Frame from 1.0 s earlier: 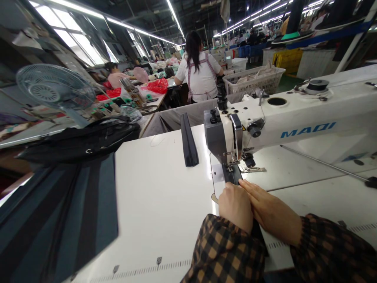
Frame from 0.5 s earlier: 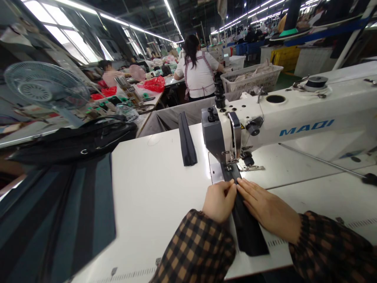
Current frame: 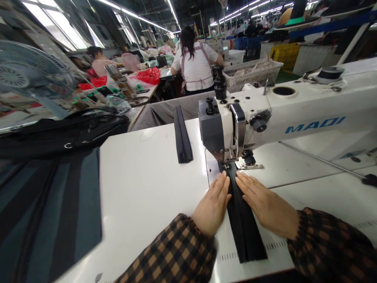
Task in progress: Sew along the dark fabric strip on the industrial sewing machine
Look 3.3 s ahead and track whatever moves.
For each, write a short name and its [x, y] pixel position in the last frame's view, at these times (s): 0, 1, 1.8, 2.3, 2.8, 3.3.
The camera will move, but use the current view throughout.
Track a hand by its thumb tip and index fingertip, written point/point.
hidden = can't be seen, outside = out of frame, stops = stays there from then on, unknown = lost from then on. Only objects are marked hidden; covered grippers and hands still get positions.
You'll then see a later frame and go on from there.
dark fabric strip: [240, 211] [229, 172] [230, 174] [231, 175] [230, 173] [227, 170]
left hand: [230, 196]/[232, 180] [228, 192]/[233, 180] [229, 194]/[234, 188] [228, 193]/[233, 187] [229, 196]/[234, 188] [225, 190]/[230, 183]
right hand: [246, 197]/[234, 181] [243, 194]/[232, 179] [245, 193]/[240, 195] [244, 194]/[239, 194] [240, 192]/[237, 193] [238, 184]/[235, 185]

